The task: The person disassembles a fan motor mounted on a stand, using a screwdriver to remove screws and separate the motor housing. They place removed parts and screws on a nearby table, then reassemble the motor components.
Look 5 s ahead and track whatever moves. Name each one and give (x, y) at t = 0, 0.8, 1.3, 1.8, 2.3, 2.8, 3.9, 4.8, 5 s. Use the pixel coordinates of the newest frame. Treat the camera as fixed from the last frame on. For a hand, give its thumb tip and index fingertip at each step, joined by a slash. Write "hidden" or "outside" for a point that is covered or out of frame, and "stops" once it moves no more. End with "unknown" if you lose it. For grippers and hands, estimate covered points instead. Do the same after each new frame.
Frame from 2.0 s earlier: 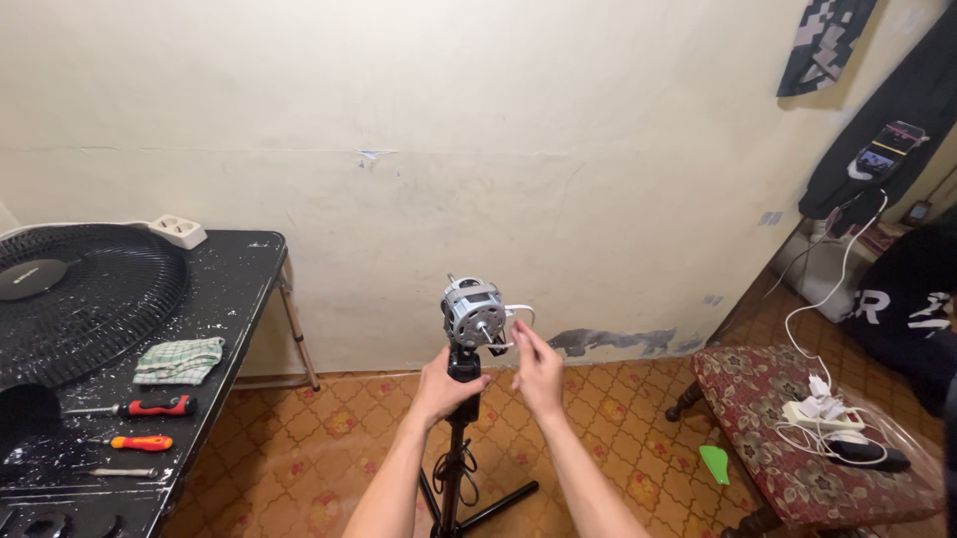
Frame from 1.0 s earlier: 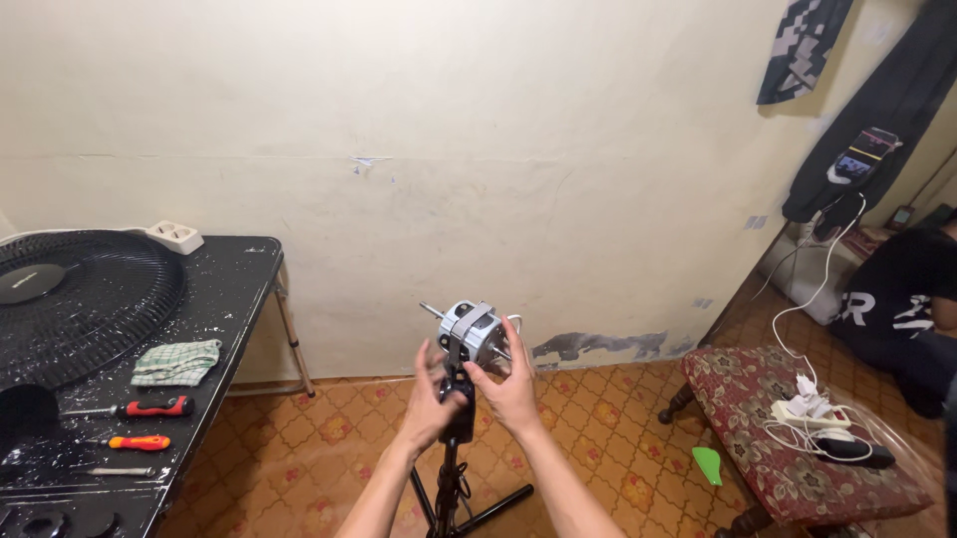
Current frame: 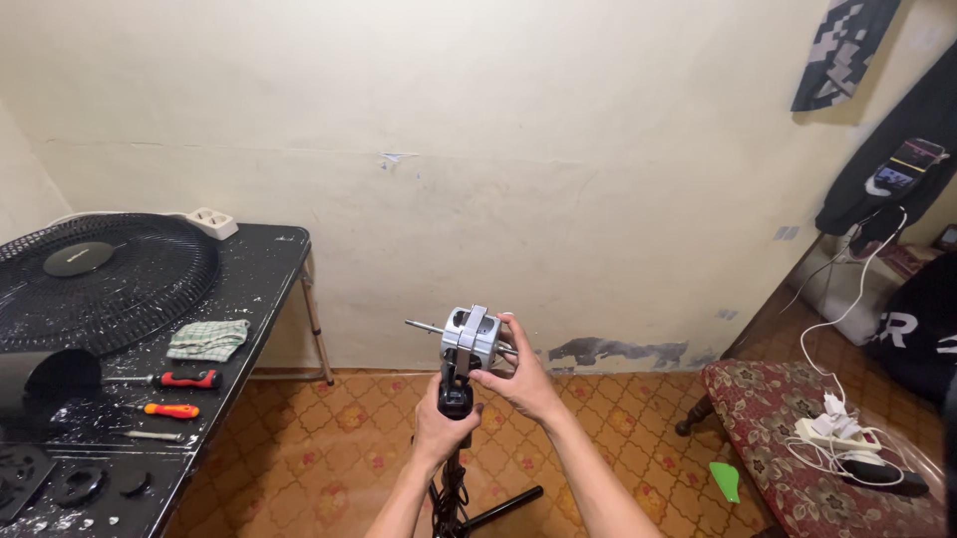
black fan stand with motor head: (452, 433) (429, 430) (427, 423) (416, 419) (417, 416) (416, 414) (421, 423) (401, 441) (401, 441)
silver motor end cover: (489, 338) (468, 339) (464, 339) (463, 342) (462, 341) (476, 337) (507, 351) (470, 386) (476, 379)
motor stator with copper coils: (471, 332) (448, 331) (444, 331) (433, 327) (432, 326) (430, 320) (394, 366) stops
left hand: (481, 407)/(455, 375) (457, 400)/(431, 368) (440, 356)/(407, 307) (422, 319)/(422, 300) (423, 319)/(420, 297) (423, 316)/(414, 299) (392, 328)/(376, 317) (349, 390)/(433, 329) (351, 377)/(433, 321)
right hand: (473, 376)/(498, 312) (453, 369)/(480, 308) (446, 376)/(474, 312) (451, 372)/(469, 314) (451, 371)/(471, 317) (466, 364)/(486, 309) (552, 343)/(488, 333) (519, 386)/(472, 368) (528, 376)/(478, 359)

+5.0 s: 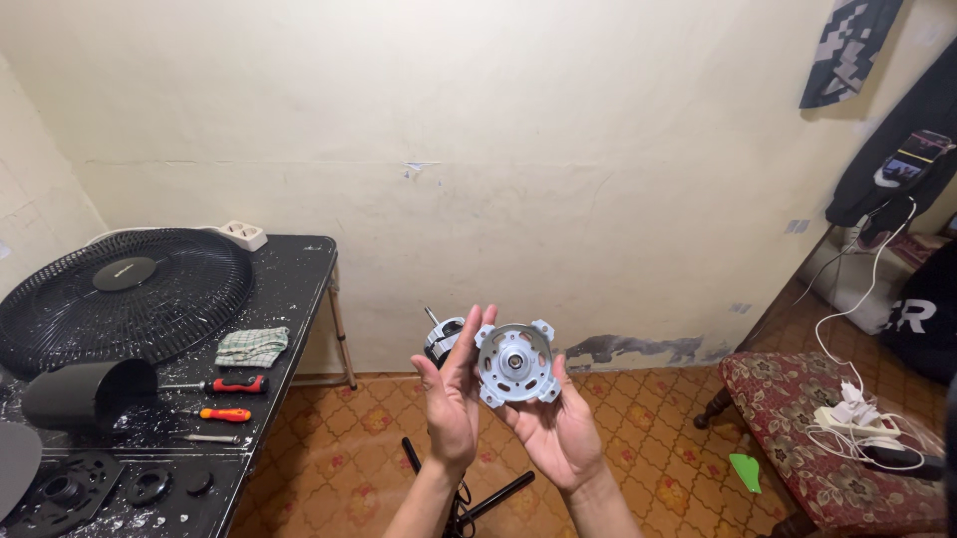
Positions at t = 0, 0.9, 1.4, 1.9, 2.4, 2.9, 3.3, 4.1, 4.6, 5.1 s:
silver motor end cover: (516, 362) (497, 373) (501, 374) (533, 371) (507, 401) (399, 402) (314, 440) outside outside outside
left hand: (409, 358)/(477, 308) (451, 354)/(491, 320) (431, 357)/(486, 323) (464, 380)/(484, 344) (479, 449)/(442, 347) (405, 450)/(365, 375) (344, 474)/(283, 403) outside outside outside
right hand: (566, 356)/(518, 342) (475, 415)/(549, 370) (502, 414)/(541, 364) (568, 389)/(526, 362) (529, 421)/(518, 378) (412, 442)/(428, 374) (353, 471)/(345, 408) (286, 496)/(266, 441) (298, 476)/(279, 423) (307, 477)/(284, 426)

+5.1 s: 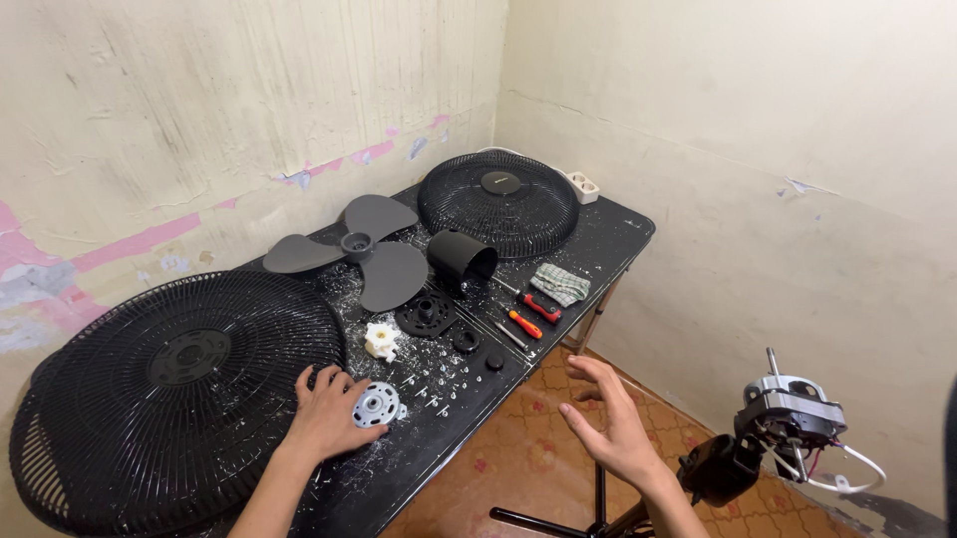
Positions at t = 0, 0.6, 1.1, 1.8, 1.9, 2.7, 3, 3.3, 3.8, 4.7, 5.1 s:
green checked cloth: (559, 284) (559, 284) (559, 284) (559, 284) (559, 284) (553, 278) (558, 267) (562, 252) (517, 295) (326, 504) (343, 516)
left hand: (383, 433)/(363, 383) (379, 443)/(365, 389) (500, 401)/(490, 361) (549, 329)/(558, 317) (536, 315)/(552, 305) (535, 295)/(543, 287) (539, 281)/(545, 271) (552, 267)/(549, 261) (505, 282)/(510, 273) outside/(323, 501) (383, 504)/(361, 463)
right hand: (565, 408)/(570, 358) (585, 402)/(595, 356) (711, 420)/(715, 390) (736, 432)/(746, 417) (706, 437)/(709, 424) (584, 350)/(599, 320) (583, 353)/(595, 323) (580, 353)/(594, 320) (592, 385)/(601, 350) (581, 421)/(583, 383) (642, 430)/(639, 400)

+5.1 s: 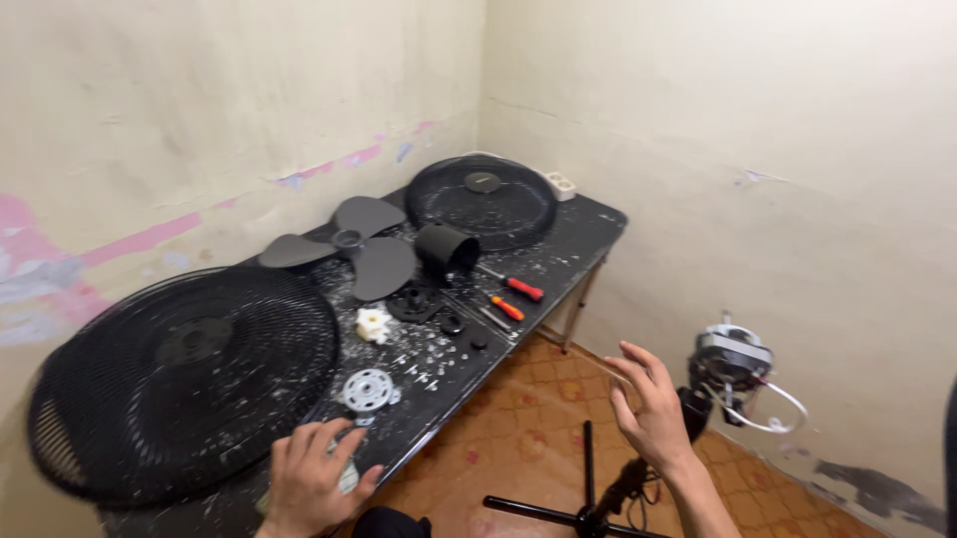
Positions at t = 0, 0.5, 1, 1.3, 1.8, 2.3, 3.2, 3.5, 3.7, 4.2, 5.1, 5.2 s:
black fan stand with motor head: (685, 418) (685, 418) (657, 413) (656, 405) (635, 339) (607, 292) (597, 290) (591, 285) (593, 274) (601, 267) stops
motor stator with copper coils: (734, 354) (734, 354) (734, 354) (700, 337) (674, 270) (631, 231) (616, 234) (606, 230) (608, 220) (626, 217) (630, 226) (632, 222)
left hand: (379, 465)/(357, 431) (606, 420)/(602, 363) (670, 452)/(659, 379) (675, 427)/(663, 382) (650, 352)/(638, 318) (621, 301)/(606, 275) (616, 296)/(593, 264) (607, 293)/(584, 260) (603, 288)/(566, 233) (622, 230)/(603, 217) (614, 216)/(618, 211) (635, 235)/(622, 212)
right hand: (615, 388)/(611, 360) (788, 427)/(787, 410) (734, 376)/(741, 339) (727, 355)/(724, 338) (695, 286)/(694, 274) (647, 245)/(644, 237) (658, 236)/(659, 220) (637, 264)/(634, 253) (628, 253)/(636, 230) (641, 242)/(646, 222) (620, 252)/(636, 219) (624, 256)/(637, 216)

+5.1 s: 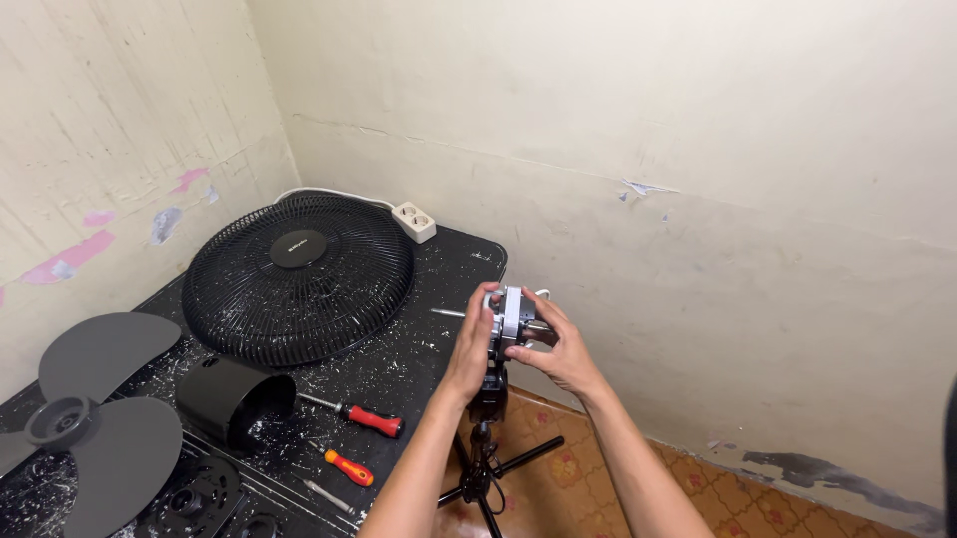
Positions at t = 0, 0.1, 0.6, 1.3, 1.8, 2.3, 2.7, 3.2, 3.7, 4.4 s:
black fan stand with motor head: (487, 393) (489, 394) (490, 398) (487, 400) (484, 402) (488, 404) (487, 421) stops
motor stator with copper coils: (513, 317) (515, 315) (515, 314) (534, 326) (570, 342) (593, 386) (620, 427) (575, 482) (567, 521) (532, 507)
left hand: (487, 307)/(494, 281) (523, 337)/(500, 288) (520, 332)/(500, 290) (511, 335)/(493, 287) (505, 331)/(486, 281) (475, 316)/(452, 285) (442, 359)/(432, 343) (498, 478)/(490, 432) outside/(521, 483) outside/(505, 469)
right hand: (509, 352)/(522, 290) (516, 354)/(523, 288) (507, 361)/(523, 286) (525, 364)/(540, 294) (565, 369)/(576, 307) (625, 403)/(585, 361) (668, 452)/(599, 378) (628, 515)/(552, 417) (654, 511)/(538, 447) (585, 482)/(527, 460)

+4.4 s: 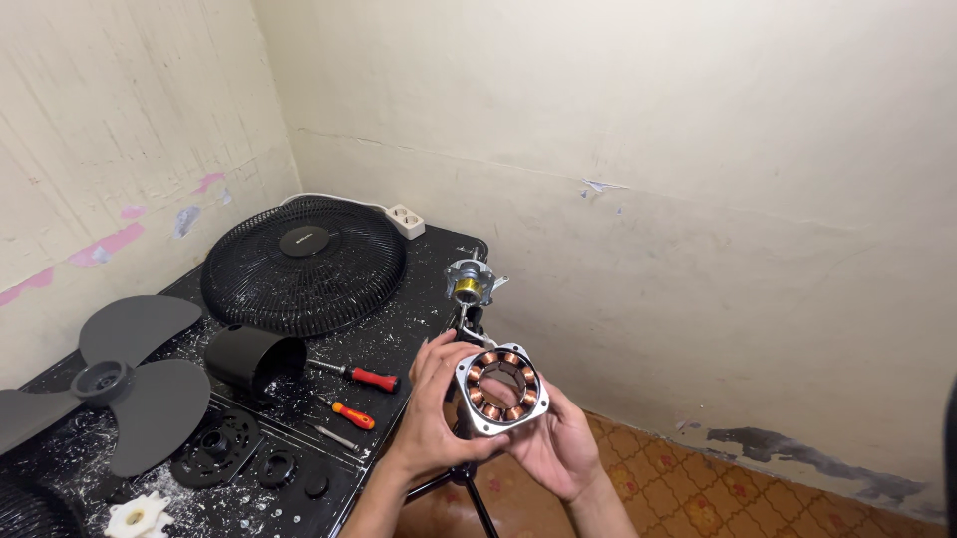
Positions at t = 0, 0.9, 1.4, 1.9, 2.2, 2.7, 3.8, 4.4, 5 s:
motor stator with copper coils: (501, 389) (498, 387) (494, 360) (461, 345) (458, 349) (470, 353) (462, 361) (444, 376) (378, 359)
left hand: (502, 441)/(480, 355) (490, 440)/(481, 344) (484, 406)/(464, 325) (430, 368)/(468, 341) (416, 365)/(474, 336) (461, 414)/(434, 306) (439, 396)/(446, 338) (444, 409)/(436, 331) (390, 382)/(360, 306)
right hand: (542, 376)/(498, 362) (516, 434)/(508, 334) (507, 383)/(500, 317) (486, 393)/(484, 300) (478, 403)/(472, 310) (486, 396)/(483, 310) (475, 387)/(479, 329) (460, 404)/(444, 329) (466, 364)/(485, 307)

